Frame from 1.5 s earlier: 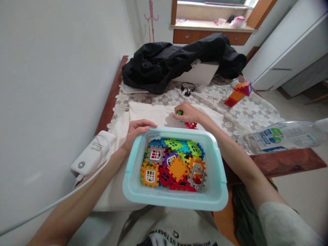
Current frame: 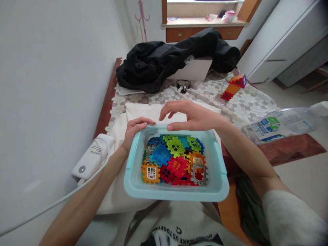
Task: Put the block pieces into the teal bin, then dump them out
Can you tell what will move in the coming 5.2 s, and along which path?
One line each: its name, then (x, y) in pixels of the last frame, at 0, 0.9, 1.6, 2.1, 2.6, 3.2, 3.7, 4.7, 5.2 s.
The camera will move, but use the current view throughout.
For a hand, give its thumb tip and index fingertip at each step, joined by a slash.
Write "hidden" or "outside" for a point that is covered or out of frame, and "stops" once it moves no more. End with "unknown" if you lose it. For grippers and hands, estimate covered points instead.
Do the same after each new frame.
teal plastic bin: (176, 163) (176, 113) (173, 116) (173, 115) (172, 113) (173, 116) (169, 112) (168, 106) (166, 106)
red window block piece: (188, 122) (188, 122) hidden hidden (175, 147) hidden hidden hidden hidden
left hand: (148, 126)/(153, 125) (143, 120)/(145, 111) (146, 122)/(149, 111) (146, 122)/(149, 111) (147, 123)/(149, 111) (146, 129)/(144, 112) (143, 124)/(141, 110) (150, 120)/(140, 106) (150, 124)/(137, 107)
right hand: (168, 135)/(160, 128) (181, 96)/(181, 95) (181, 153)/(175, 153) (185, 150)/(178, 150) (171, 158)/(169, 150) (173, 113)/(168, 93) unknown

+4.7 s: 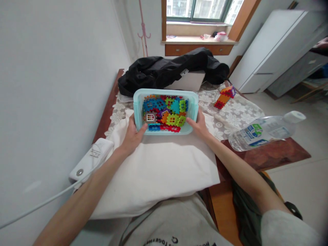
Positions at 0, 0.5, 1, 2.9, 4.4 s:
teal plastic bin: (166, 112) (163, 112) (162, 112) (161, 119) (163, 124)
left hand: (148, 125)/(140, 112) (148, 129)/(137, 113) (137, 123)/(136, 114) unknown
right hand: (186, 118)/(187, 105) (179, 125)/(185, 107) (179, 131)/(181, 110) (193, 132)/(189, 113) (148, 171)/(129, 173)

